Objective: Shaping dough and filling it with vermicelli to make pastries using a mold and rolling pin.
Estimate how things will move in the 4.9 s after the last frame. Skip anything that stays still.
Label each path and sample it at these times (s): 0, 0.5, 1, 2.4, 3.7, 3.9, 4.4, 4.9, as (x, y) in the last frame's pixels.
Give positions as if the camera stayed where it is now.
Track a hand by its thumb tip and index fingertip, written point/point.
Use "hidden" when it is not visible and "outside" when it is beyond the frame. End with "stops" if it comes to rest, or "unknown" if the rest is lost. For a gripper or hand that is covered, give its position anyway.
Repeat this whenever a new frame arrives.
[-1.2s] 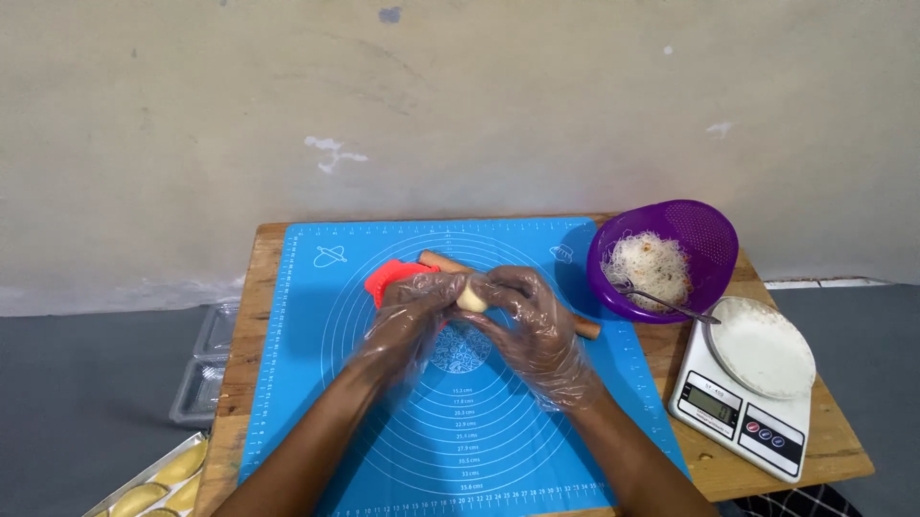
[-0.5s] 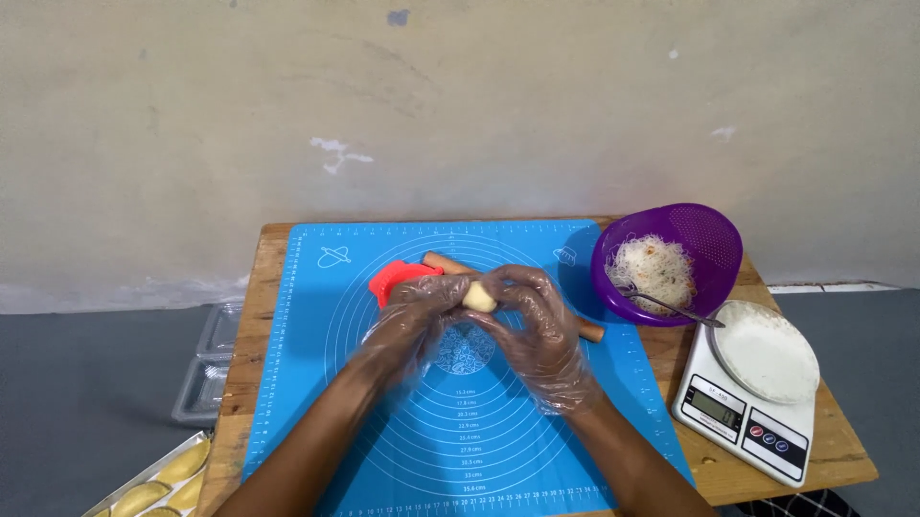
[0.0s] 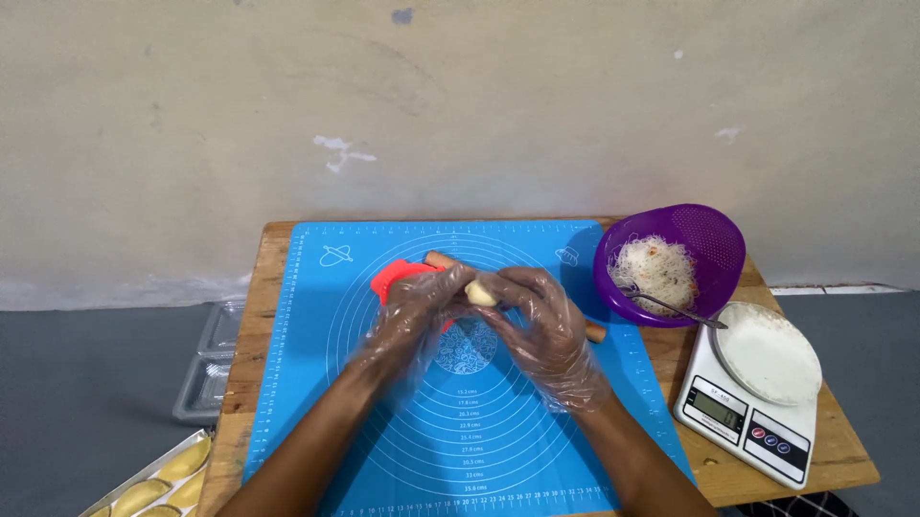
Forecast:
left hand: (479, 255)/(478, 278) (482, 275)/(480, 276) (483, 273)/(469, 279) (479, 270)/(478, 272) (478, 269)/(472, 279) (472, 276)/(465, 287) (486, 268)/(480, 276) (498, 269)/(480, 281)
right hand: (479, 300)/(490, 286) (464, 310)/(469, 282) (470, 305)/(487, 289) (464, 310)/(477, 281) (459, 312)/(475, 281) (469, 307)/(474, 291) (457, 318)/(471, 276) (469, 304)/(481, 285)

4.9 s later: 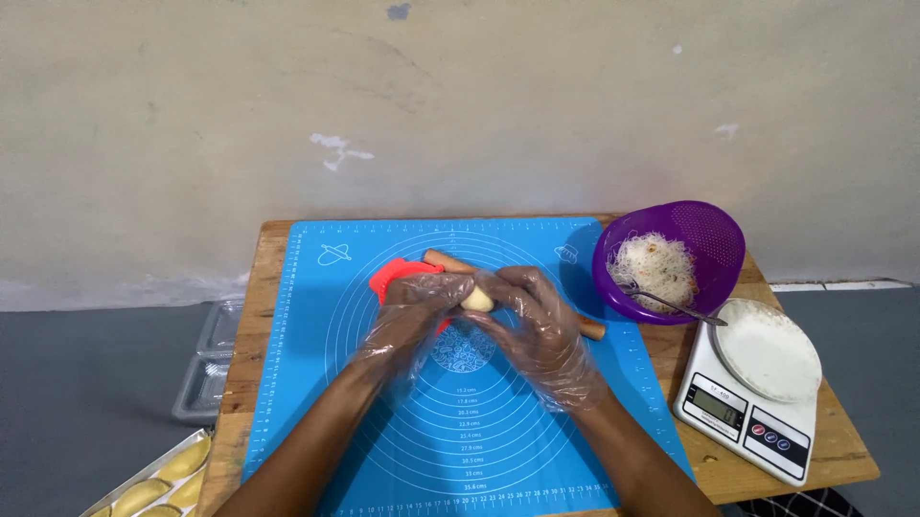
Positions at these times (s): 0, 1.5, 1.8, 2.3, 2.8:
left hand: (497, 267)/(478, 279) (495, 266)/(485, 272) (477, 264)/(474, 280) (485, 265)/(481, 269) (501, 295)/(484, 250)
right hand: (467, 303)/(479, 284) (452, 316)/(472, 282) (472, 302)/(482, 277) (470, 299)/(475, 271) (468, 293)/(477, 269)

